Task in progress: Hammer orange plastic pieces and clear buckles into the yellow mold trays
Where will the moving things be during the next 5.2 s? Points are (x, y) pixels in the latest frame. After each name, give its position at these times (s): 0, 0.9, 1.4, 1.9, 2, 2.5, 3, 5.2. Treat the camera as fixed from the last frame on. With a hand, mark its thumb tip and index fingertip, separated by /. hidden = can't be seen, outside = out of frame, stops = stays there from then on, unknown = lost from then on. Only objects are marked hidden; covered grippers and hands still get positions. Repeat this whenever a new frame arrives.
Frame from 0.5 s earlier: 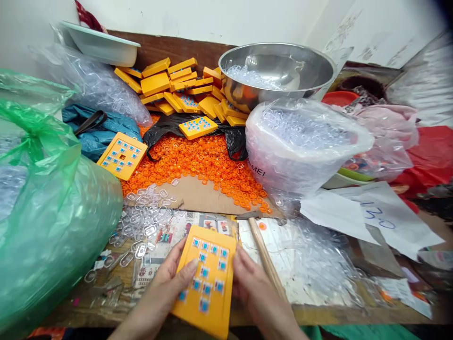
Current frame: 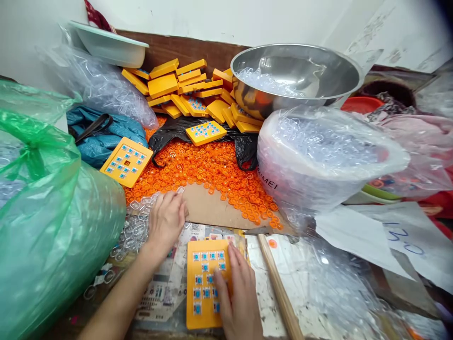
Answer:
yellow mold tray: (208, 282) (211, 281) (209, 283) (212, 284) (216, 286) (220, 270) stops
wooden-handled hammer: (276, 281) hidden hidden hidden (247, 276) (245, 262) (251, 265) hidden
small orange plastic piece: hidden (197, 246) (196, 258) (201, 257) (206, 257) (206, 246) (206, 246) hidden
left hand: (181, 204)/(183, 198) (196, 250)/(203, 232) (194, 258)/(191, 232) (196, 259)/(195, 235) (200, 259)/(199, 237) (216, 192)/(215, 190) (211, 212)/(218, 208) (218, 247)/(223, 225)

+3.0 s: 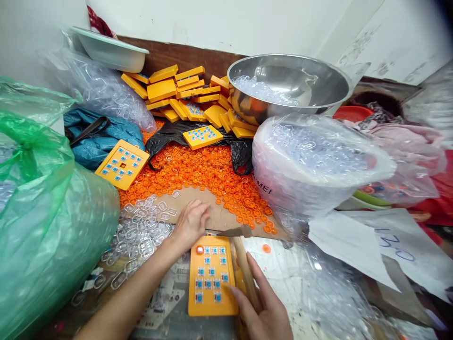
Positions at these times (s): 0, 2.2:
left hand: (206, 215)/(212, 211) (211, 251)/(217, 228)

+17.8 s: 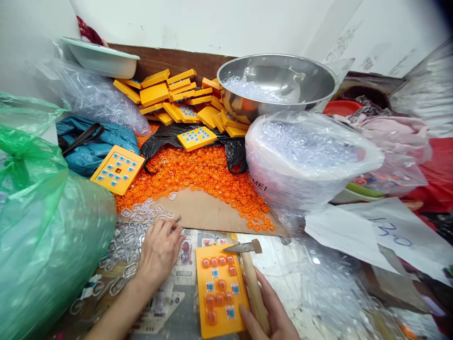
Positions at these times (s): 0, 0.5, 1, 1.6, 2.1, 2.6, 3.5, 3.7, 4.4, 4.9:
yellow mold tray: hidden hidden (219, 289) (218, 289) (220, 291) (222, 290) (228, 290) (224, 290) (225, 291) (231, 295)
wooden-handled hammer: hidden hidden (253, 289) (255, 295) hidden hidden (292, 305) stops
left hand: (181, 231)/(182, 228) (181, 238)/(180, 232) (169, 243)/(174, 237) (191, 274)/(199, 261) (199, 288)/(213, 263) (194, 285)/(201, 262) (227, 269)/(214, 251) (221, 267)/(215, 254) (221, 270)/(217, 254) (227, 272)/(219, 257)

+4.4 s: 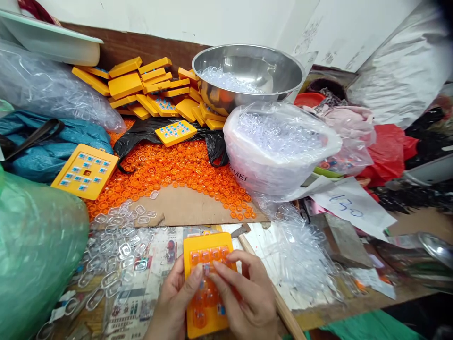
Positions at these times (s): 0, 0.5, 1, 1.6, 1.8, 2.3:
yellow mold tray: (210, 283) (216, 286) (207, 277) (209, 270) (207, 270) (201, 269)
small orange plastic piece: (195, 257) (198, 259) (188, 247) (195, 243) (193, 241) (186, 241)
long clear plastic buckle: (211, 268) (216, 270) (198, 257) (204, 253) (202, 252) (196, 252)
long clear plastic buckle: hidden hidden hidden (212, 289) (209, 282) (200, 282)
left hand: (204, 263)/(202, 248) (211, 265)/(204, 251) (201, 268)/(204, 254) (205, 273)/(207, 251) (207, 282)/(205, 248) (216, 294)/(208, 249)
right hand: (220, 274)/(214, 266) (232, 256)/(240, 240) (289, 218)/(283, 214) (243, 309)/(222, 293) (235, 314)/(220, 300) (236, 312)/(219, 302)

